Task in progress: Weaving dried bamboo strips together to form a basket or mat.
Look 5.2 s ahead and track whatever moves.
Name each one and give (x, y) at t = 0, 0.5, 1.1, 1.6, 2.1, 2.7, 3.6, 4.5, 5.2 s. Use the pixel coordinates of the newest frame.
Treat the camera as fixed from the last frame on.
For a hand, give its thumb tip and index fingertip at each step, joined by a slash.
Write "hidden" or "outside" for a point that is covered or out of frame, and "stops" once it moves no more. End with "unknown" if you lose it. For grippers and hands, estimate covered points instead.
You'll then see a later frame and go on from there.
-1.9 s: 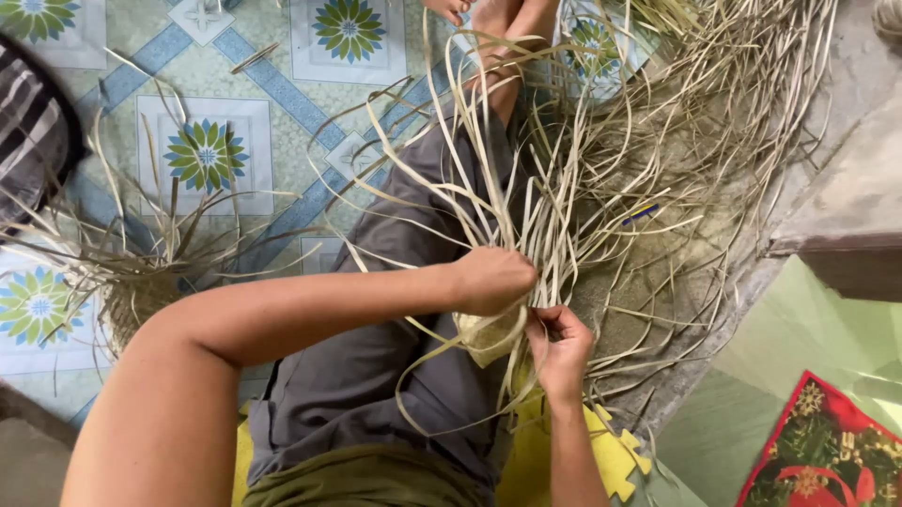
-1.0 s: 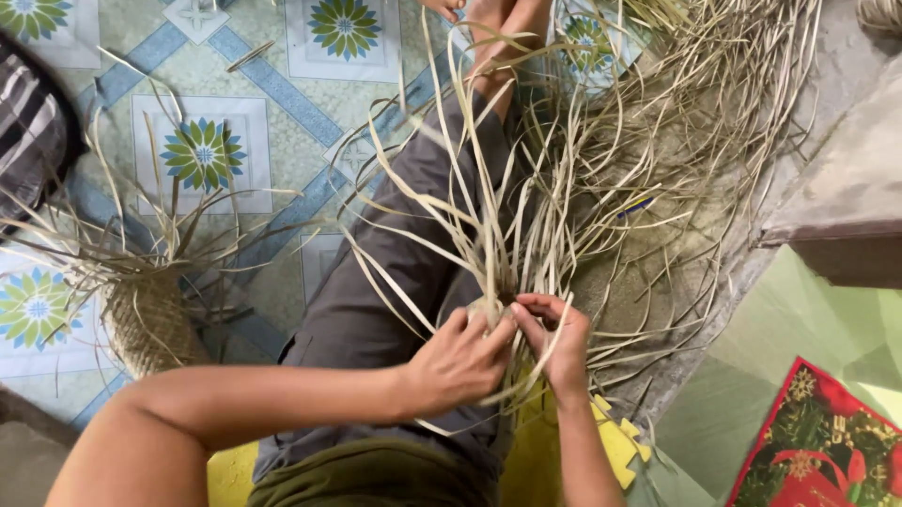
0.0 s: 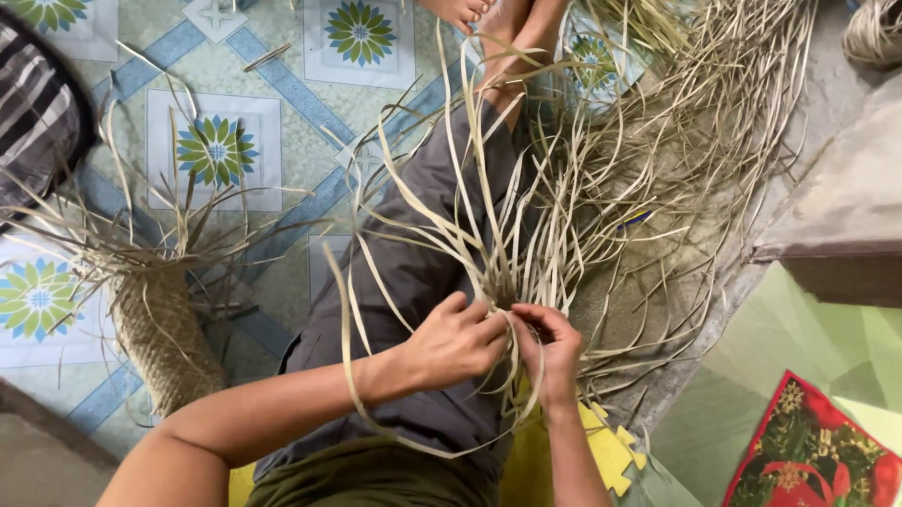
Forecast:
left hand: (505, 323)/(490, 342) (510, 332)/(518, 314) (509, 322)/(496, 325) (507, 313)/(502, 298) (268, 24)/(280, 22) (494, 296)/(480, 278) (492, 336)/(516, 317) (508, 314)/(486, 307) (508, 307)/(502, 296)
right hand: (504, 315)/(510, 306) (508, 334)/(511, 312) (515, 309)/(518, 305) (511, 313)/(518, 308) (511, 313)/(511, 306) (503, 307)/(514, 284) (494, 306)/(506, 312) (856, 431)/(875, 442) (515, 315)/(513, 311)

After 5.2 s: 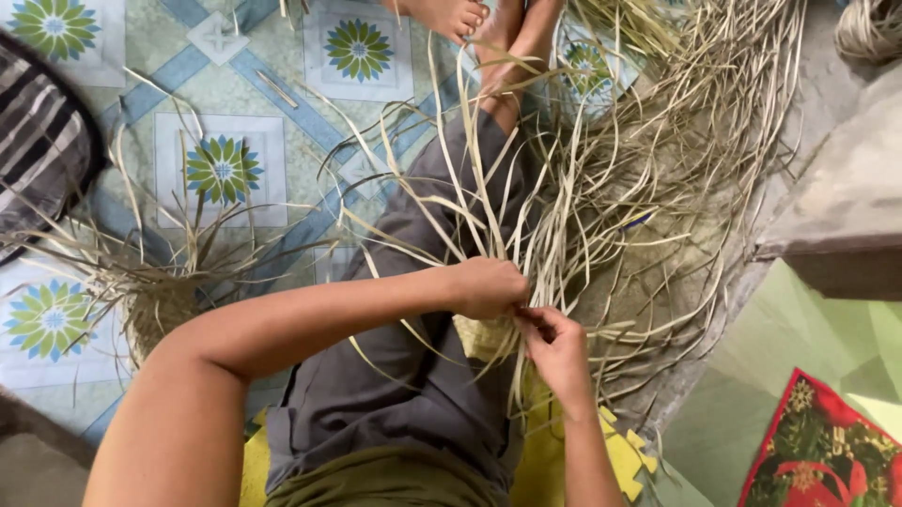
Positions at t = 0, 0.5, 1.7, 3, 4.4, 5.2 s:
small half-woven bamboo basket with long loose strips: (493, 330) (510, 327) (513, 292) (514, 305) (497, 299) (503, 305)
left hand: (512, 312)/(506, 301) (517, 299)/(521, 300) (489, 302)/(487, 300) (509, 301)/(499, 301) (218, 356)/(248, 313) (506, 292)/(492, 282)
right hand: (520, 320)/(517, 315) (526, 319)/(524, 314) (534, 283)/(534, 284) (526, 307)/(519, 311) (516, 298)/(517, 292) (520, 308)/(523, 305)

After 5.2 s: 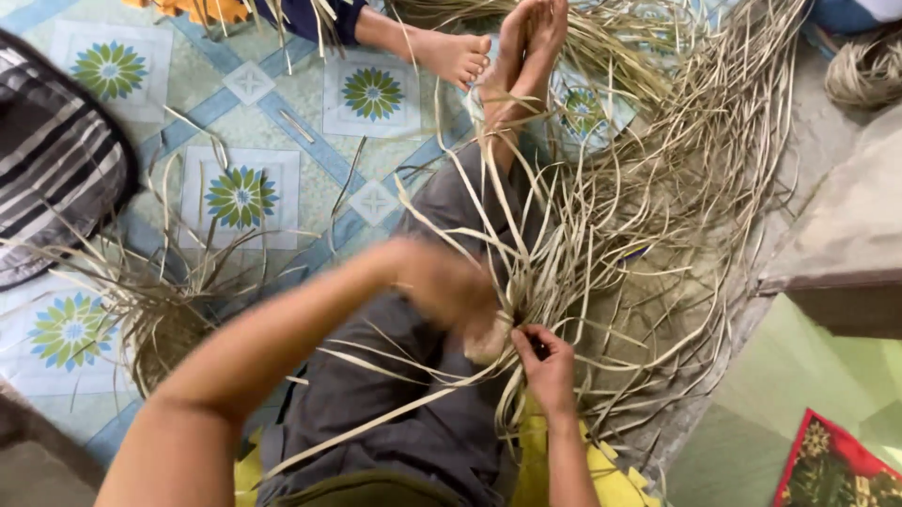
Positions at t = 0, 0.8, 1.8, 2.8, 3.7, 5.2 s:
small half-woven bamboo basket with long loose strips: (496, 332) (474, 322) (465, 353) (464, 355) (465, 352) (456, 344)
left hand: (494, 315)/(482, 307) (468, 347)/(447, 315) (477, 346)/(475, 340) (473, 341)/(463, 346) (465, 340)/(459, 341) (485, 366)/(482, 350)
right hand: (512, 336)/(515, 333) (498, 314)/(497, 296) (469, 349)/(493, 326) (491, 330)/(494, 336) (502, 339)/(499, 310) (486, 342)/(481, 336)

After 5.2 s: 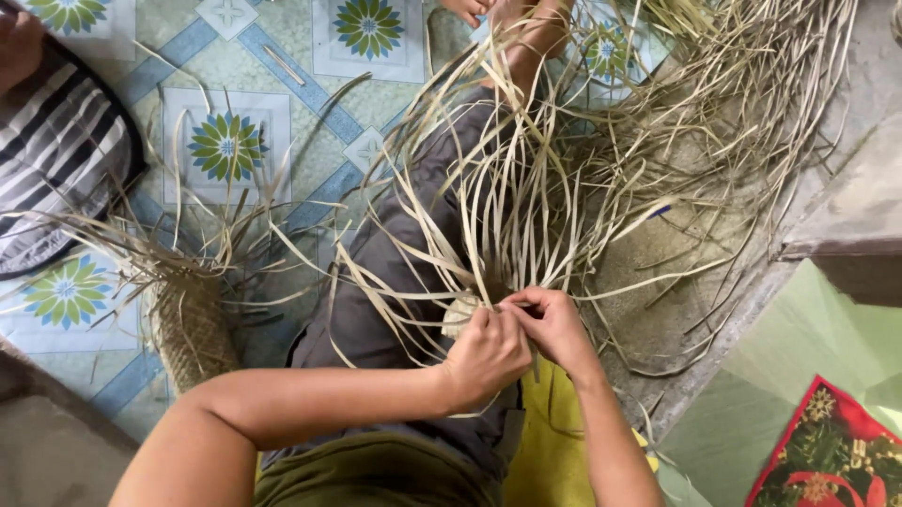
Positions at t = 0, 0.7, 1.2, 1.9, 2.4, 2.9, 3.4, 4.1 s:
small half-woven bamboo basket with long loose strips: (476, 310) (482, 296) (489, 291) (474, 284) (501, 271) (498, 281) stops
left hand: (507, 336)/(504, 318) (495, 321)/(496, 323) (500, 281)/(493, 280) (471, 309)/(474, 306) (306, 385)/(295, 383) (469, 253)/(500, 202) unknown
right hand: (508, 309)/(503, 302) (510, 290)/(505, 290) (497, 296)/(495, 291) (495, 287)/(494, 289) (527, 274)/(527, 263) (519, 282)/(519, 277) (521, 281)/(523, 278) (514, 284)/(518, 284)

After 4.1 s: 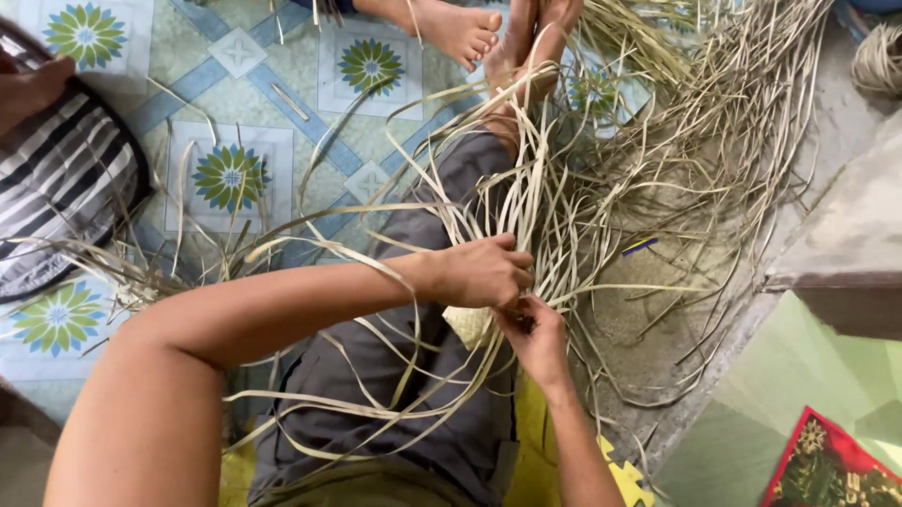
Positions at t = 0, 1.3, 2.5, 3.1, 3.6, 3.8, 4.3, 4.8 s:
left hand: (511, 298)/(496, 295) (499, 292)/(491, 291) (489, 318)/(488, 316) (444, 420)/(441, 418) (477, 335)/(457, 346) (486, 318)/(477, 327) (471, 312)/(470, 313) (476, 335)/(473, 329)
right hand: (496, 312)/(500, 312) (505, 303)/(509, 309) (496, 308)/(489, 310) (492, 305)/(490, 299) (489, 311)/(493, 298) (482, 317)/(482, 306) stops

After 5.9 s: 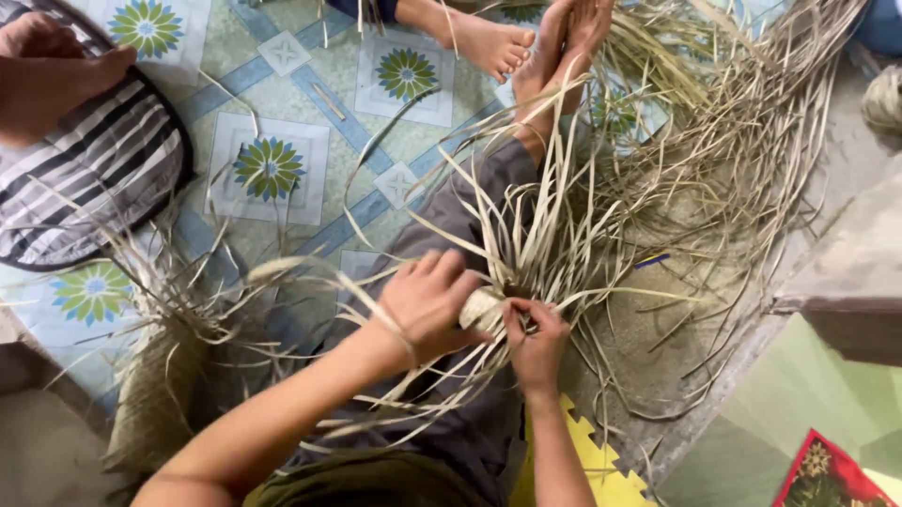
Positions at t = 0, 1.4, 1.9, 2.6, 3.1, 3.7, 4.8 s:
left hand: (478, 336)/(468, 295) (527, 310)/(519, 302) (495, 303)/(500, 306) (501, 304)/(495, 303) (499, 300)/(496, 299) (503, 305)/(495, 301) (503, 310)/(500, 310)
right hand: (504, 306)/(506, 302) (488, 303)/(503, 304) (487, 303)/(526, 297) (528, 302)/(528, 307) (581, 318)/(585, 326) (548, 322)/(563, 307) (508, 302)/(502, 304)

